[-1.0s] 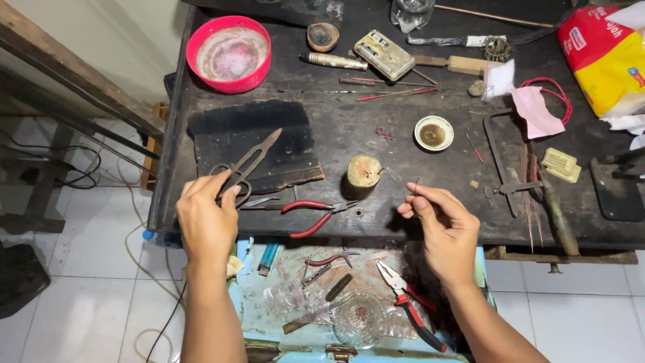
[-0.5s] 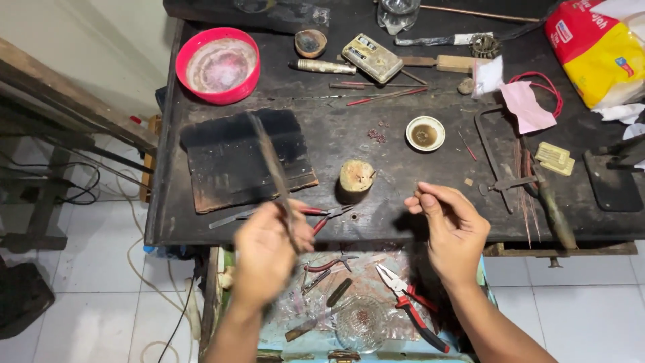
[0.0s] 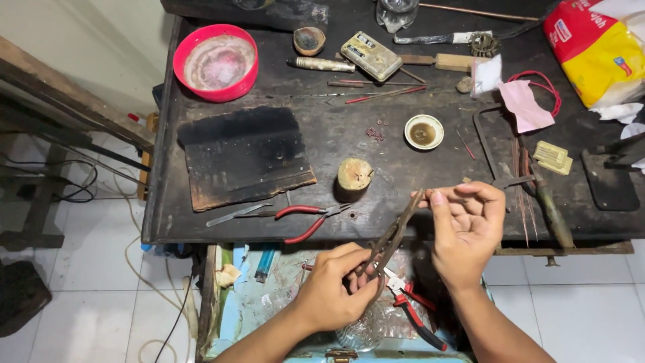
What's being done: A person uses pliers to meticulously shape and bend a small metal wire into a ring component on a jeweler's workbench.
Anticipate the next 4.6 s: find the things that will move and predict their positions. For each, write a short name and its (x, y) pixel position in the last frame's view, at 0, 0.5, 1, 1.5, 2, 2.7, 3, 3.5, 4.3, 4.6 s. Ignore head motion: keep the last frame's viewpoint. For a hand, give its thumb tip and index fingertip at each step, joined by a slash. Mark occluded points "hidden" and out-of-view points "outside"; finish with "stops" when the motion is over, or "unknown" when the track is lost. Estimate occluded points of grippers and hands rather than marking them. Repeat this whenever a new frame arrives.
rusty metal shears: (391, 240) (394, 238) (393, 236) (381, 234) (266, 163) (238, 174) stops
small red-handled needle-nose pliers: (314, 216) (314, 216) (314, 216) (314, 216) (314, 216) (318, 215) (306, 206) (360, 242) (354, 242) (354, 246)
small thin metal wire: (424, 197) (425, 197) (425, 198) (426, 200) (402, 185) (397, 201) (395, 209) (390, 223) (396, 230) (395, 232)
left hand: (377, 279)/(374, 282) (374, 274)/(369, 277) (371, 267)/(364, 275) (354, 260)/(352, 249) (264, 197)/(248, 181) (321, 231)/(311, 202) (312, 212)/(312, 188) (363, 247)/(369, 228) (356, 244)/(364, 228) (356, 246)/(361, 238)
right hand: (438, 195)/(461, 192) (433, 197)/(457, 192) (430, 198)/(447, 186) (431, 195)/(427, 194) (406, 186)/(405, 182) (442, 176)/(431, 159) (427, 185)/(428, 176) (389, 223)/(397, 228) (383, 229)/(389, 232) (378, 233)/(382, 230)

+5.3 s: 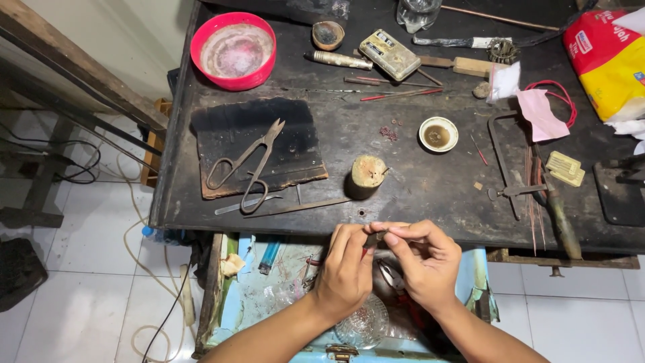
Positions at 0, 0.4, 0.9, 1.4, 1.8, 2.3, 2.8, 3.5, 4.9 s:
small red-handled needle-nose pliers: (366, 247) (360, 258) (359, 266) (356, 271) (353, 277) (354, 276) (356, 273) (356, 278) (352, 271)
small thin metal wire: (395, 236) (388, 249) (386, 265) (386, 274) (387, 274) (391, 275) (393, 276) (398, 282) (384, 274)
left hand: (369, 246)/(374, 230) (378, 253)/(366, 255) (386, 271)/(376, 261) (389, 282)/(377, 270) (386, 290)/(374, 277) (386, 301)/(365, 284) (388, 285)/(375, 268) (382, 277)/(375, 276) (381, 273)/(367, 267)
right hand: (390, 238)/(393, 239) (384, 252)/(389, 250) (383, 270)/(391, 270) (382, 278)/(390, 276) (383, 275)/(387, 250) (386, 278)/(391, 271) (390, 281)/(413, 253) (392, 286)/(417, 260) (387, 275)/(417, 258)

